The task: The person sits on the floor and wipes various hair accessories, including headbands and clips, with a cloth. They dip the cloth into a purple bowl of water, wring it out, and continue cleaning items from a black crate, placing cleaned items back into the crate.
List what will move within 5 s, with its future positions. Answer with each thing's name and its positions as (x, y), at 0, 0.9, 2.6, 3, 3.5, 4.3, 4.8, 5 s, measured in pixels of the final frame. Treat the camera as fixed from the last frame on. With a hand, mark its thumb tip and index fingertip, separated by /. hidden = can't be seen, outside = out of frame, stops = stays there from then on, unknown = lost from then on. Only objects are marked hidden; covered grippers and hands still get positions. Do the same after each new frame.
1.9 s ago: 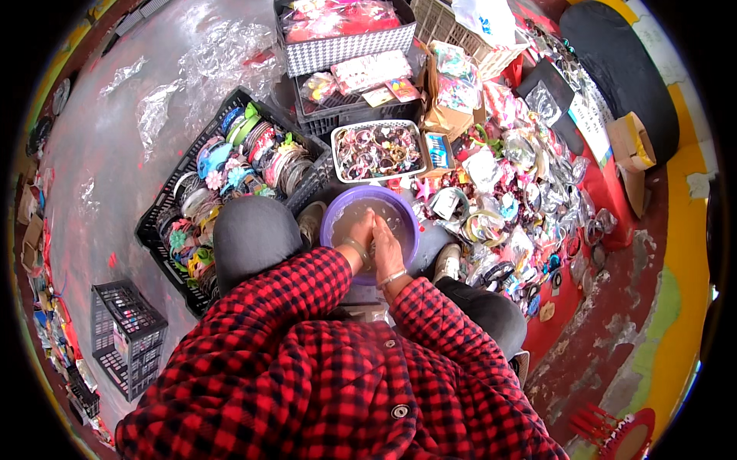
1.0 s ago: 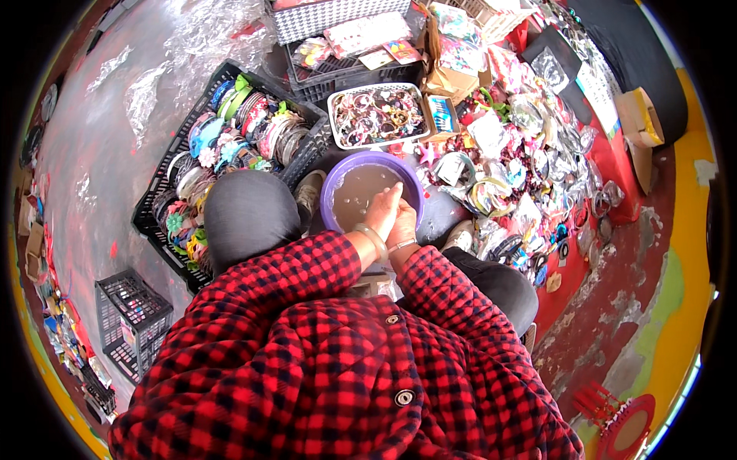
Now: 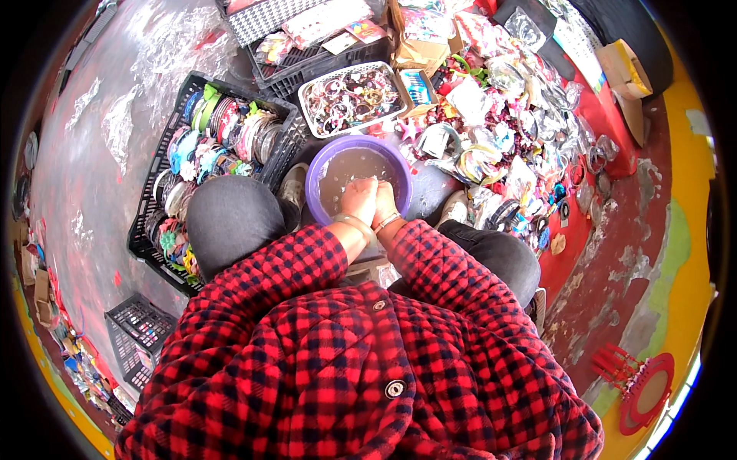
grey cleaning cloth: hidden (406, 172) (461, 178) (506, 188) (468, 168) (503, 172) (547, 174) (551, 159)
pair of yellow-green headbands: (476, 164) (476, 164) (476, 164) (476, 164) hidden hidden (529, 149) (545, 132)
left hand: (373, 178)/(373, 183) (389, 179)/(391, 164) (449, 250)/(470, 228) (427, 233)/(438, 220) (409, 220)/(414, 210) (403, 232)/(400, 228) (412, 186)/(403, 187) (410, 120)/(415, 125)
right hand: (355, 183)/(350, 190) (435, 165)/(433, 160) (458, 149)/(448, 146) (503, 171)/(508, 171) (457, 166)/(469, 160) (488, 147)/(499, 143) (537, 153)/(550, 143) (534, 135)/(550, 125)

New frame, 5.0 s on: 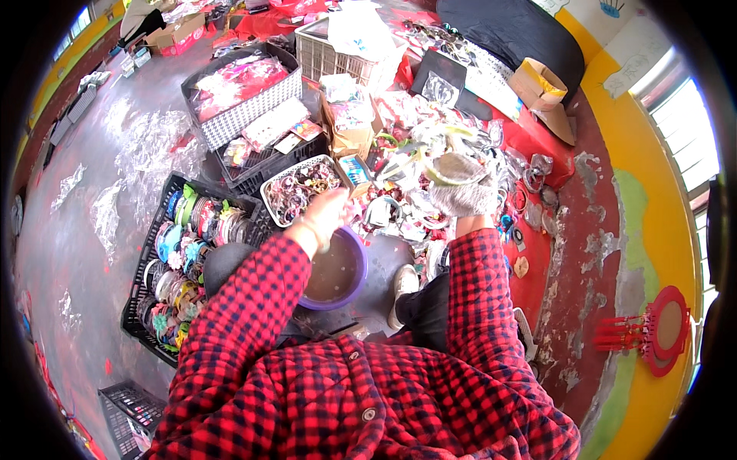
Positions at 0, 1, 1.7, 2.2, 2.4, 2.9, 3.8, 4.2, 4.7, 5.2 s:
grey cleaning cloth: (463, 187) (424, 189) (400, 193) (408, 194) (407, 194) (404, 203) (375, 201) (388, 200) (432, 183) (377, 193)
pair of yellow-green headbands: (451, 168) (395, 166) (381, 155) (378, 173) (378, 182) (368, 195) (342, 222) (347, 220) (327, 175) (350, 165)
left hand: (343, 194)/(349, 197) (365, 155)/(385, 164) (383, 186)/(384, 181) (381, 206)/(371, 206) (379, 211)/(365, 210) (368, 217)/(360, 216) (346, 217)/(353, 216) (341, 218)/(339, 220) (304, 177)/(309, 180) (353, 194)/(353, 189)
right hand: (442, 174)/(454, 161) (413, 181)/(418, 167) (388, 162)/(390, 162) (382, 176)/(381, 172) (375, 192)/(365, 176) (406, 159)/(388, 166) (351, 195)/(346, 184) (363, 197)/(356, 189) (427, 153)/(423, 154) (361, 160)/(348, 153)

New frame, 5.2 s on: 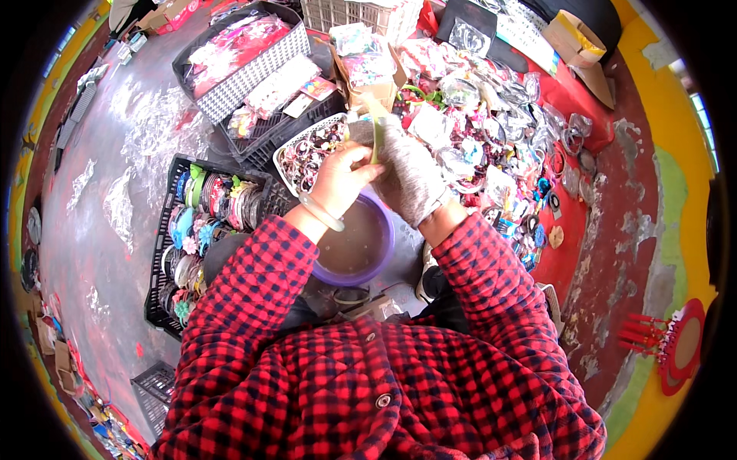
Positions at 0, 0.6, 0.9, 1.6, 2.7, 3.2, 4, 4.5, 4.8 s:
grey cleaning cloth: (405, 170) (390, 175) (391, 179) (387, 189) (382, 197) (391, 189) (385, 197) (420, 176) (436, 162)
pair of yellow-green headbands: (372, 132) (350, 132) (347, 148) (334, 149) (349, 160) (362, 139) (329, 140) (290, 123) (356, 115)
left hand: (376, 170)/(376, 162) (343, 124)/(364, 125) (343, 127)/(366, 131) (315, 120)/(335, 123) (330, 128)/(351, 130) (339, 123)/(367, 132) (306, 113)/(328, 112) (250, 101)/(272, 89) (357, 140)/(362, 122)
right hand: (384, 130)/(368, 120) (368, 165)/(356, 154) (368, 166)/(355, 148) (368, 197)/(352, 188) (360, 182)/(352, 169) (362, 169)/(353, 150) (358, 196)/(353, 181) (402, 180)/(399, 158) (407, 164)/(419, 157)

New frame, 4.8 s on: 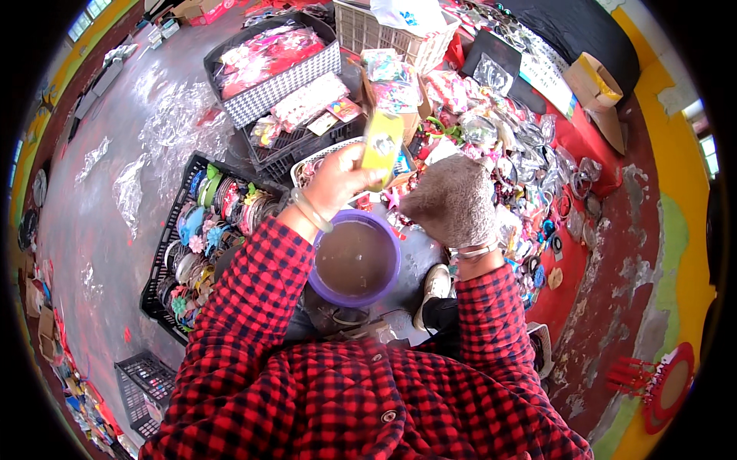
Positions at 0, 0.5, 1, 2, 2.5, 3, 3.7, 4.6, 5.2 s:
grey cleaning cloth: (453, 201) (433, 213) (427, 213) (439, 209) (442, 204) (446, 204) (457, 201) (417, 226) (447, 201)
pair of yellow-green headbands: (382, 146) (415, 183) (411, 178) (418, 179) (412, 170) (408, 176) (416, 184) (398, 212) (391, 215)
left hand: (381, 172)/(387, 153) (409, 222)/(399, 223) (402, 216)/(399, 218) (405, 214)/(396, 217) (404, 214)/(402, 209) (395, 217)/(393, 214) (387, 179)/(373, 154) (397, 202)/(408, 207) (402, 228)/(411, 217)
right hand: (425, 200)/(437, 194) (418, 197)/(414, 185) (406, 197)/(407, 191) (451, 162)/(421, 160) (415, 203)/(419, 184) (428, 187)/(417, 179) (468, 161)/(456, 161) (388, 214)/(391, 200) (433, 174)/(438, 168)

